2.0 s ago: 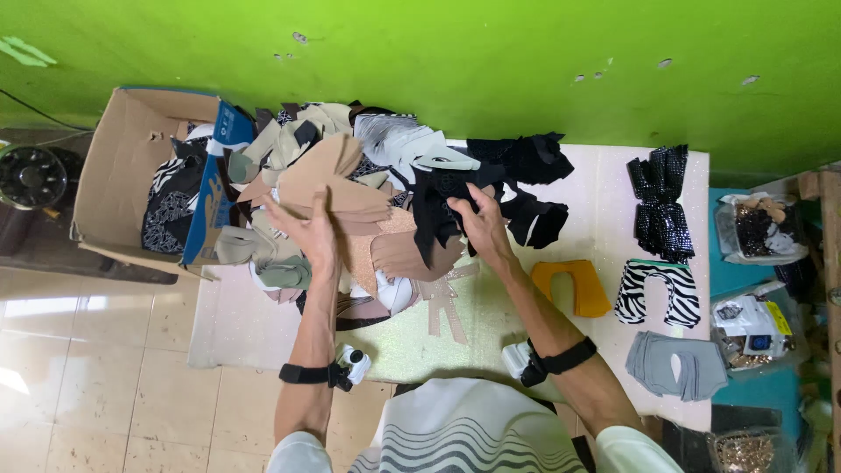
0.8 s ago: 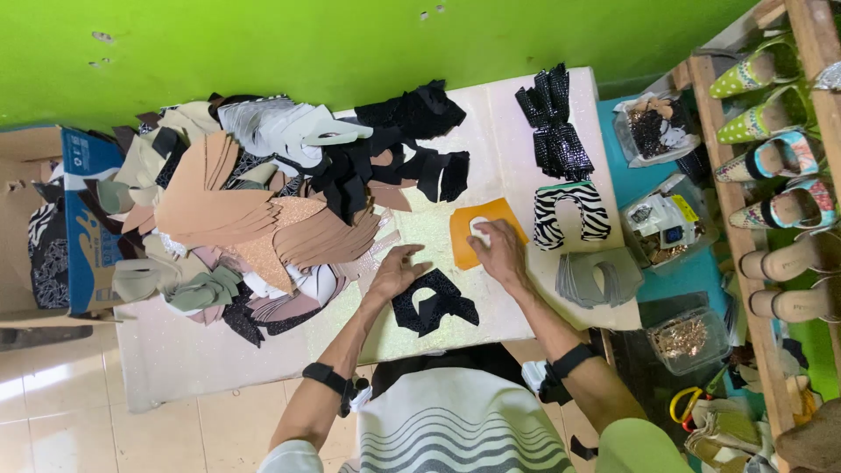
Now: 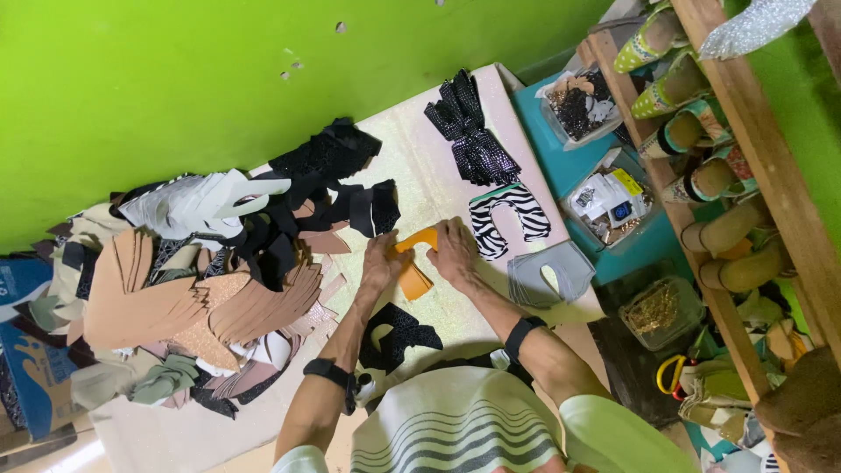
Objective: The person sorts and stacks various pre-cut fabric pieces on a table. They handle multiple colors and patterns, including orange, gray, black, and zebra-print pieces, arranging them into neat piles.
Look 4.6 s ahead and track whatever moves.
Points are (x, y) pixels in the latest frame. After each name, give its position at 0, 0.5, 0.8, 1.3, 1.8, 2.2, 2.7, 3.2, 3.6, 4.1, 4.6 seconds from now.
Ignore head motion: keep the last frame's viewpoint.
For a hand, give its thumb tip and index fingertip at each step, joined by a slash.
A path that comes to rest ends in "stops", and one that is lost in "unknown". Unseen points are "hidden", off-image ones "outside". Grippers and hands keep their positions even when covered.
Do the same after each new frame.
orange U-shaped fabric stack: (413, 255) (418, 238) (425, 246) stops
black patterned U-shaped piece: (397, 336) (397, 336) (397, 336) (397, 336) (397, 336) (397, 336) (397, 336) (364, 357) (388, 345) (443, 326) (445, 325)
black U-shaped fabric stack: (373, 208) (373, 208) (373, 208) (360, 253) (419, 299) (451, 318) (441, 332) stops
left hand: (410, 253)/(394, 232) (400, 260)/(375, 236) (372, 258)/(352, 238) (345, 268)/(336, 237) (389, 318)/(384, 303) (437, 337)/(438, 308) (431, 352)/(423, 326) (344, 381)/(328, 361) (359, 356)/(354, 338) (402, 331)/(396, 321) (402, 382)/(397, 361)
right hand: (431, 252)/(440, 227) (428, 230)/(444, 191) (380, 219)/(391, 200) (347, 255)/(340, 250) (424, 293)/(419, 276) (469, 311)/(466, 297) (454, 335)/(453, 309) (378, 359)/(379, 328) (409, 340)/(412, 327) (464, 326)/(474, 303) (410, 375)/(403, 349)

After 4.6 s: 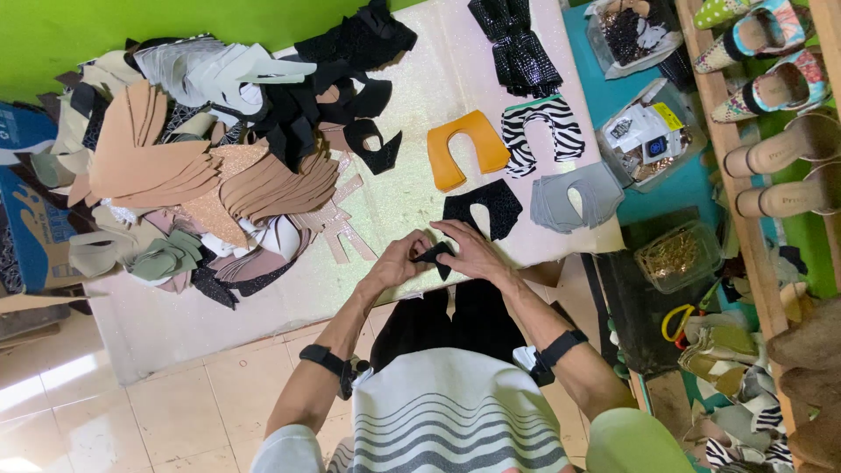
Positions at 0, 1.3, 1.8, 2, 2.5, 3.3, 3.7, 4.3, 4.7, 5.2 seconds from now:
black U-shaped fabric stack: (481, 206) (481, 206) (481, 206) (481, 206) (481, 206) (477, 208) (479, 187) (454, 189) (471, 205) (469, 196)
black patterned U-shaped piece: (435, 256) (459, 213) (468, 208) hidden hidden hidden hidden hidden hidden hidden
black patterned U-shaped piece: (373, 146) (367, 148) (434, 139) (458, 179) (481, 209) hidden hidden hidden hidden hidden
left hand: (429, 267)/(426, 247) (372, 165)/(353, 171) (424, 152)/(423, 142) (454, 174)/(457, 166) (456, 206)/(458, 196) (484, 217)/(485, 188) (473, 186)/(492, 155) (449, 193)/(464, 161) (450, 207)/(457, 165) (403, 171)/(382, 136)
right hand: (441, 253)/(436, 228) (468, 207)/(467, 185) (455, 171)/(456, 135) (468, 170)/(462, 151) (503, 202)/(514, 191) (486, 211)/(489, 194) (483, 200)/(486, 174) (463, 196)/(463, 170) (484, 209)/(477, 176) (467, 173)/(477, 141)

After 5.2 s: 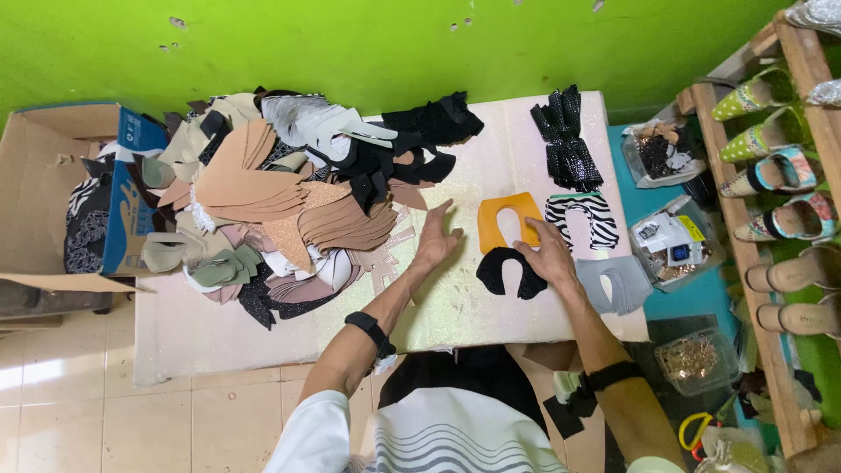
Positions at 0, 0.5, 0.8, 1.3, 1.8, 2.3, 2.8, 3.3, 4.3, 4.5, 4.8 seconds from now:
bunch of loose black fabric pieces: (434, 122) (428, 121) (430, 127) (422, 158) (414, 252) (389, 267) (379, 294) (391, 293) (385, 295) stops
small black fabric bundle: hidden hidden hidden hidden (406, 107) (391, 117) (410, 138) (399, 249) hidden hidden hidden
left hand: (461, 232)/(450, 198) (396, 187)/(345, 138) (393, 178)/(349, 133) (383, 165)/(381, 150) (399, 245)/(386, 214) (414, 267)/(386, 224) (385, 287)/(392, 271) (377, 275)/(378, 264) (346, 297)/(353, 286) (356, 294)/(362, 282) (410, 324)/(399, 294)
right hand: (517, 246)/(531, 221) (442, 166)/(444, 110) (440, 146)/(415, 104) (434, 132)/(429, 124) (414, 221)/(411, 216) (389, 123)/(422, 104) (423, 144)/(422, 146) (419, 276)/(413, 263) (419, 311)/(399, 290) (417, 312)/(408, 284) (431, 290)/(414, 268)

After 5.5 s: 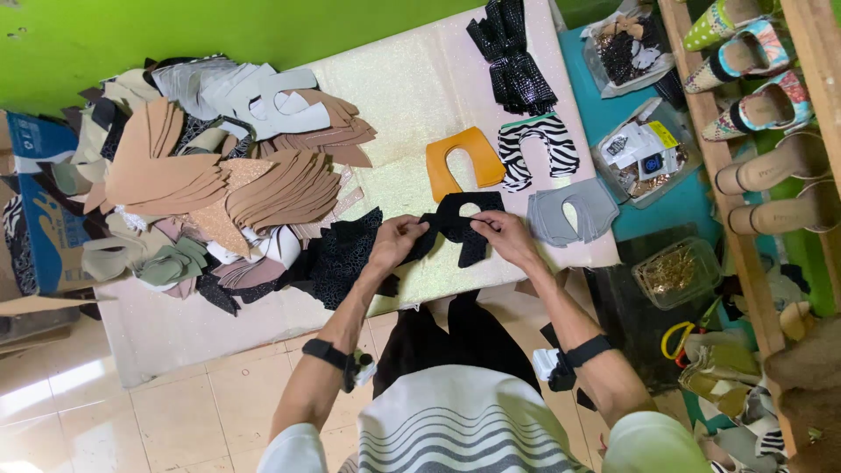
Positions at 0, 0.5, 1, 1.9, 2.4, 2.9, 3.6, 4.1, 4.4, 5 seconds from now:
bunch of loose black fabric pieces: (342, 258) (342, 258) (342, 258) (342, 258) (342, 258) (334, 271) (341, 269) (341, 269) (341, 269) (332, 272)
black patterned U-shaped piece: (449, 233) (472, 209) (461, 216) (470, 229) (462, 233) (455, 241) (455, 241) hidden hidden hidden
black patterned U-shaped piece: hidden hidden hidden hidden hidden (369, 252) (366, 240) (465, 237) stops
left hand: (426, 226)/(425, 228) (444, 208)/(436, 212) (444, 220)/(432, 214) (441, 246)/(431, 243) (453, 245)/(440, 219) (345, 263)/(341, 248) (345, 234)/(350, 228) (437, 242)/(439, 219) (442, 246)/(438, 229) (345, 266)/(346, 259)
right hand: (475, 226)/(476, 220) (491, 197)/(499, 192) (466, 213)/(465, 196) (462, 269)/(460, 265) (466, 234)/(469, 214) (383, 260)/(392, 248) (375, 223)/(372, 215) (481, 227)/(472, 215) (483, 229)/(483, 210) (396, 267)/(384, 252)

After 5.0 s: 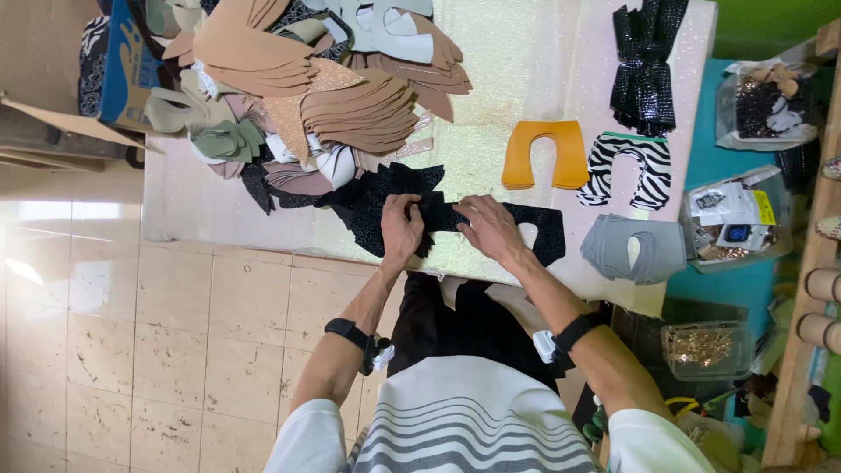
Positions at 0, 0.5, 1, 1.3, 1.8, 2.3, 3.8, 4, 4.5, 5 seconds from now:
black patterned U-shaped piece: (440, 213) (426, 220) (505, 202) (534, 222) (531, 224) hidden hidden hidden hidden hidden
black patterned U-shaped piece: hidden hidden hidden (458, 187) (470, 194) (521, 208) (520, 225) (520, 225) hidden hidden
black patterned U-shaped piece: hidden hidden hidden hidden hidden (430, 173) (427, 176) (438, 174) (496, 189) (492, 198)
left hand: (413, 206)/(417, 199) (421, 235)/(427, 200) (478, 190)/(476, 184) (503, 210)/(498, 200) (473, 190)/(458, 165) (511, 206)/(515, 200) (412, 177)/(400, 168) (423, 167)/(425, 160) (464, 184)/(476, 181) (453, 182)/(463, 158)
right hand: (461, 227)/(457, 208) (430, 225)/(434, 215) (534, 187)/(536, 182) (562, 221)/(567, 211) (552, 215)/(559, 203) (523, 210)/(527, 199) (538, 215)/(544, 201) (525, 207)/(529, 194) (478, 209)/(487, 165) (491, 195)/(490, 185)

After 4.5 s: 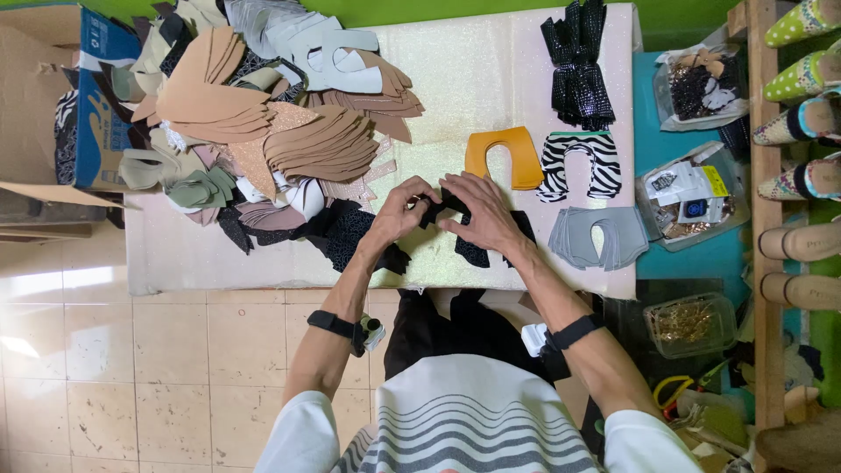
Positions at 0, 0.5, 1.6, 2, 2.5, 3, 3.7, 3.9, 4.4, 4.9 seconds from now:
bunch of loose black fabric pieces: (347, 235) (347, 235) (347, 235) (347, 235) (347, 235) (342, 245) (351, 232) (381, 242) (399, 239) (396, 242)
black patterned U-shaped piece: (442, 206) (440, 214) (496, 237) (514, 237) (485, 239) (456, 249) stops
left hand: (424, 204)/(435, 200) (416, 204)/(421, 180) (464, 228)/(471, 222) (480, 240)/(486, 224) (472, 243)/(469, 223) (345, 261)/(316, 264) (375, 242)/(369, 227) (388, 244)/(385, 225) (381, 252)/(364, 226) (394, 258)/(389, 234)
right hand: (441, 226)/(443, 184) (451, 211)/(450, 202) (506, 228)/(505, 222) (524, 240)/(524, 227) (505, 238)/(495, 219) (460, 224)/(460, 214) (385, 262)/(375, 199) (394, 244)/(395, 224) (422, 242)/(431, 203) (415, 246)/(415, 233)

